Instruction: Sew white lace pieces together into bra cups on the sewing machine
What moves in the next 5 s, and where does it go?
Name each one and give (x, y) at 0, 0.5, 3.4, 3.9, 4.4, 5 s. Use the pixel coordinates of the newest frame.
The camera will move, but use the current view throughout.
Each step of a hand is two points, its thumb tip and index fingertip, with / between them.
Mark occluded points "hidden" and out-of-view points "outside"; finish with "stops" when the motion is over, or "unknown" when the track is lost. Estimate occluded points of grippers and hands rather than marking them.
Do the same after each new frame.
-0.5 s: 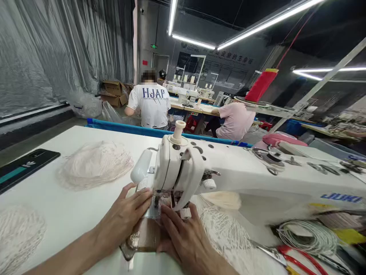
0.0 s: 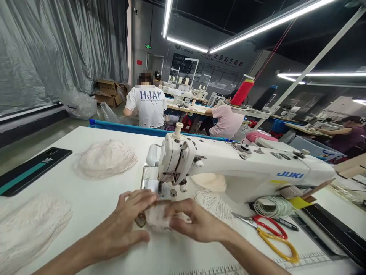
white lace and mesh bra cup: (158, 215) outside outside outside outside outside
left hand: (148, 227)/(157, 198) outside outside outside outside outside

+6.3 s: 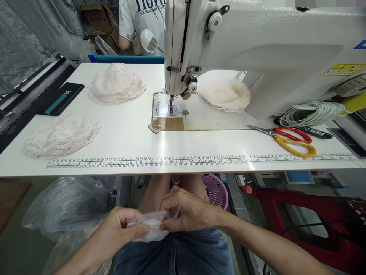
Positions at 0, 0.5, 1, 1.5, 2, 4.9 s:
white lace and mesh bra cup: (152, 226) (160, 236) (155, 233) (155, 236) (154, 236) (141, 231)
left hand: (153, 227)/(146, 239) (157, 237)/(151, 245) (149, 233)/(138, 246) (144, 241)/(128, 248) (144, 234)/(126, 245) unknown
right hand: (162, 231)/(167, 226) (170, 229)/(169, 232) (167, 239)/(166, 231) (170, 237)/(164, 235) (169, 241)/(163, 236) (175, 198)/(167, 214)

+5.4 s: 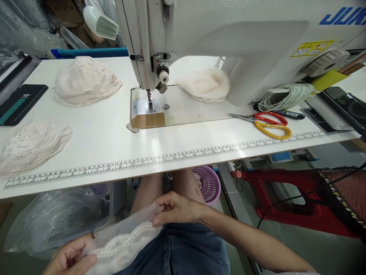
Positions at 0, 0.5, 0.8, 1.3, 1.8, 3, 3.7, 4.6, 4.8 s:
white lace and mesh bra cup: (123, 241) (123, 245) (99, 257) (122, 244) (125, 242) (130, 244) (127, 243) (124, 247) (122, 249)
right hand: (155, 223)/(151, 222) (146, 212)/(143, 213) outside/(100, 240) (120, 234)/(124, 229) (128, 240)/(134, 234) (130, 249)/(136, 239) (128, 247)/(137, 236) (125, 257)/(133, 241) (123, 250)/(131, 243)

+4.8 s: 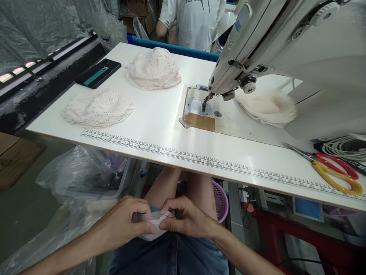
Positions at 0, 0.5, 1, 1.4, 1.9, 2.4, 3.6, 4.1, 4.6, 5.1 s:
white lace and mesh bra cup: (155, 225) (155, 225) (155, 220) (155, 222) (157, 223) (160, 220) stops
left hand: (157, 224)/(140, 231) (157, 223)/(138, 228) (159, 229)/(146, 230) (155, 223)/(142, 229) (161, 223)/(141, 224) (160, 222)/(153, 228) (152, 224)/(155, 221) (151, 228)/(156, 226) (161, 224)/(157, 227) (159, 225)/(152, 226)
right hand: (159, 227)/(162, 224) (160, 228)/(162, 222) (155, 226)/(160, 220) (160, 221)/(162, 220) (163, 227)/(164, 220) (169, 216)/(173, 212) (176, 216)/(178, 214) (170, 219)/(173, 217) (168, 219)/(170, 218) (168, 224)/(171, 219)

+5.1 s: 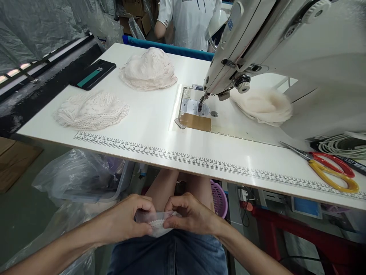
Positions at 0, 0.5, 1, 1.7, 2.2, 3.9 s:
white lace and mesh bra cup: (157, 224) (159, 223) (155, 225) (156, 223) (158, 226) (205, 236)
left hand: (154, 229)/(147, 230) (160, 226)/(155, 230) (157, 232)/(149, 232) (156, 226)/(149, 232) (164, 231)/(152, 231) (217, 239)/(198, 233)

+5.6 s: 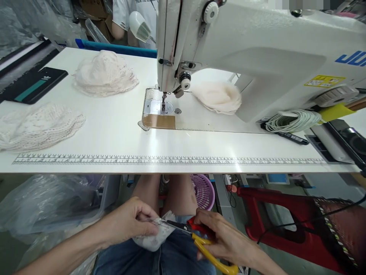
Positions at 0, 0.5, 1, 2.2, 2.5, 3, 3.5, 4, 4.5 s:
red and yellow handled scissors: (199, 237) (198, 236) (200, 234) (195, 232) stops
left hand: (164, 233)/(164, 236) (162, 233)/(162, 235) (161, 231)/(161, 234) (165, 227)/(165, 232) (165, 228)/(165, 234) (163, 227)/(164, 234) (165, 223)/(150, 231) (166, 224)/(157, 235) (168, 224)/(157, 235)
right hand: (194, 261)/(198, 235) (195, 257)/(195, 230) (199, 254)/(196, 229) (188, 254)/(195, 232) (191, 258)/(195, 230) (193, 252)/(191, 226) (190, 251)/(190, 225) (189, 255)/(188, 224) (192, 253)/(190, 225)

